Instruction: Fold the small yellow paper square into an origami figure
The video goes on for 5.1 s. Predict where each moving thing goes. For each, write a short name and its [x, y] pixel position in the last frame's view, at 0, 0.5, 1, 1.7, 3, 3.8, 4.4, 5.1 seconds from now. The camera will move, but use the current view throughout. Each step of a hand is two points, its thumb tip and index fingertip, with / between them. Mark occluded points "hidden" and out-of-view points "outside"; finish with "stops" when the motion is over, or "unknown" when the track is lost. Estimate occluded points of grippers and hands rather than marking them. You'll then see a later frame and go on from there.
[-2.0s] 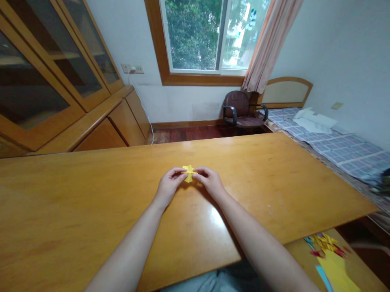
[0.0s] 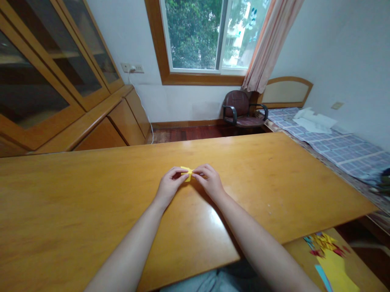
right hand: [194, 175]/[192, 175] [195, 175]/[195, 167] [194, 175]/[192, 173] [194, 175]/[193, 175] stops

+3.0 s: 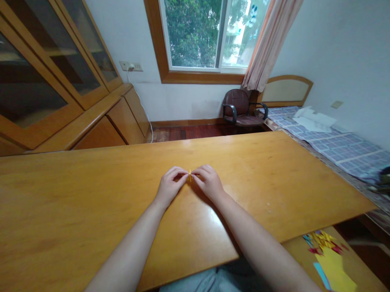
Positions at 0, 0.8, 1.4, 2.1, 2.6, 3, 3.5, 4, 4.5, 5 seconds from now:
left hand: [188, 175]/[188, 176] [188, 176]/[188, 178] [189, 176]/[188, 177] [191, 179]/[190, 170] [189, 177]/[188, 169] [188, 176]/[185, 167] [188, 176]/[185, 167] [190, 176]/[188, 169] stops
right hand: [193, 176]/[191, 176] [193, 177]/[191, 178] [193, 176]/[192, 178] [192, 175]/[194, 176] [192, 176]/[192, 177] [191, 176]/[192, 169] [191, 177]/[193, 172] [193, 175]/[194, 171] [193, 175]/[195, 170] [195, 172]/[197, 168]

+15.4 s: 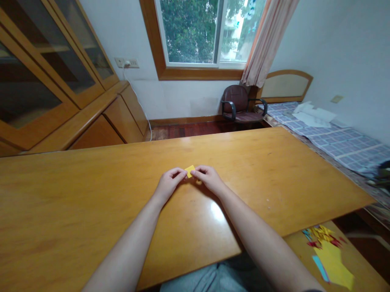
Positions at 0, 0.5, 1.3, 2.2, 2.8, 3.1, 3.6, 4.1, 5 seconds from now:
small yellow origami paper: [190, 171] [190, 170] [191, 171] [190, 172] [191, 175] [190, 177] [189, 172] [189, 174] [185, 179]

